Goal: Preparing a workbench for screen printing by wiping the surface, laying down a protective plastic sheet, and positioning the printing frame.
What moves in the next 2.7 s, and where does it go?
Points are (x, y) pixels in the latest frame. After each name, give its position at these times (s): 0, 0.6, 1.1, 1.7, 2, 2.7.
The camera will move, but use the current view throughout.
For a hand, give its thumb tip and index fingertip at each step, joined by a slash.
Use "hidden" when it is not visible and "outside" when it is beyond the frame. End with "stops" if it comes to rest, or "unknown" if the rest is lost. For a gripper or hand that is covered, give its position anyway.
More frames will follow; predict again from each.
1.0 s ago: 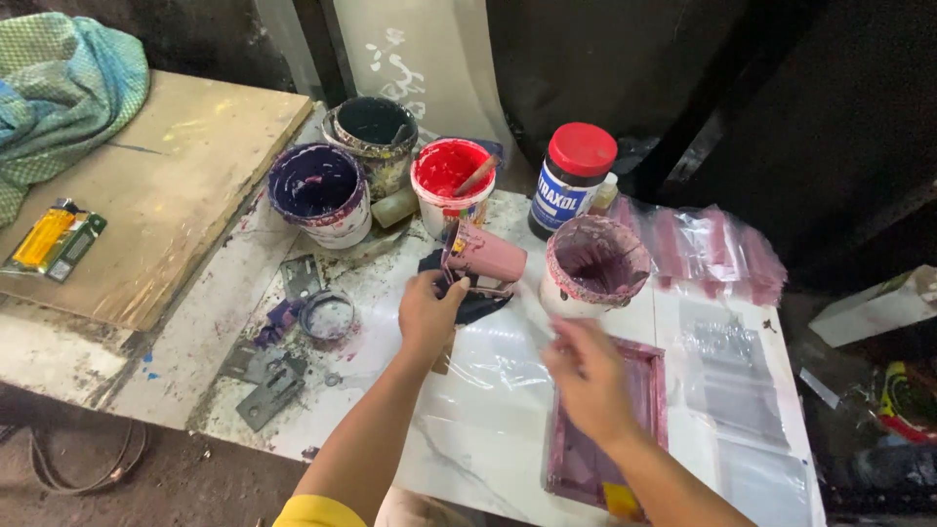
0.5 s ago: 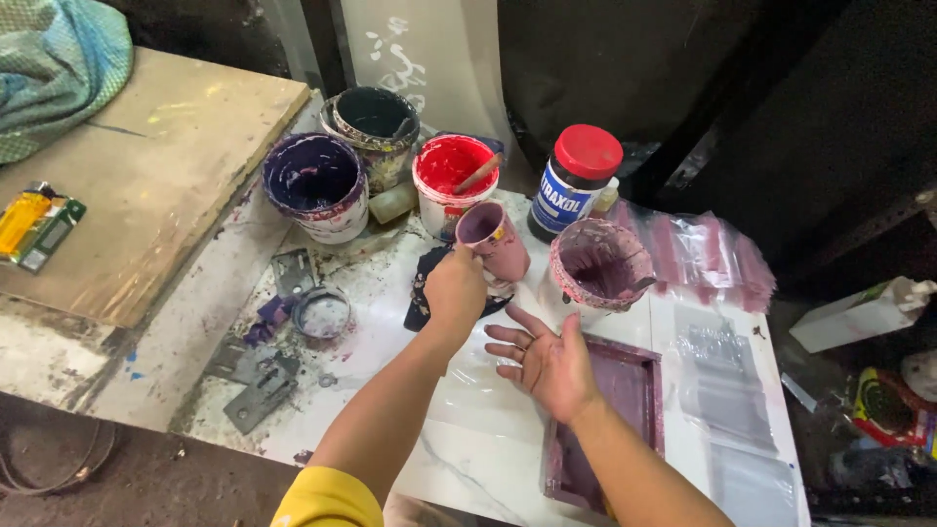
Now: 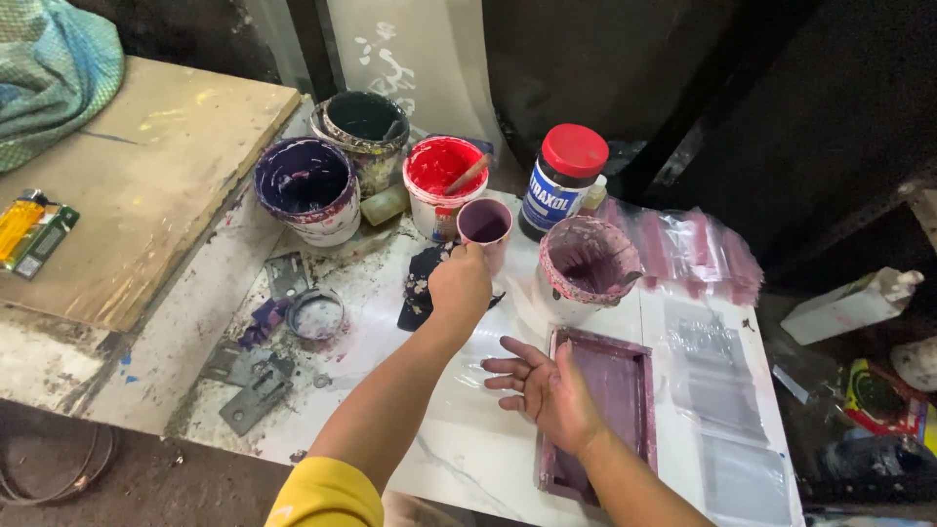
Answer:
black floral cloth: (422, 287) (422, 287) (408, 307) (448, 464) (499, 466) (532, 494)
left hand: (472, 271)/(472, 264) (461, 243)/(433, 238) (374, 303)/(373, 319) outside outside/(524, 519) outside
right hand: (567, 341)/(500, 343) (585, 367)/(497, 361) (583, 370)/(495, 352) (521, 409)/(436, 418) (545, 453)/(484, 450) (572, 457)/(525, 482)

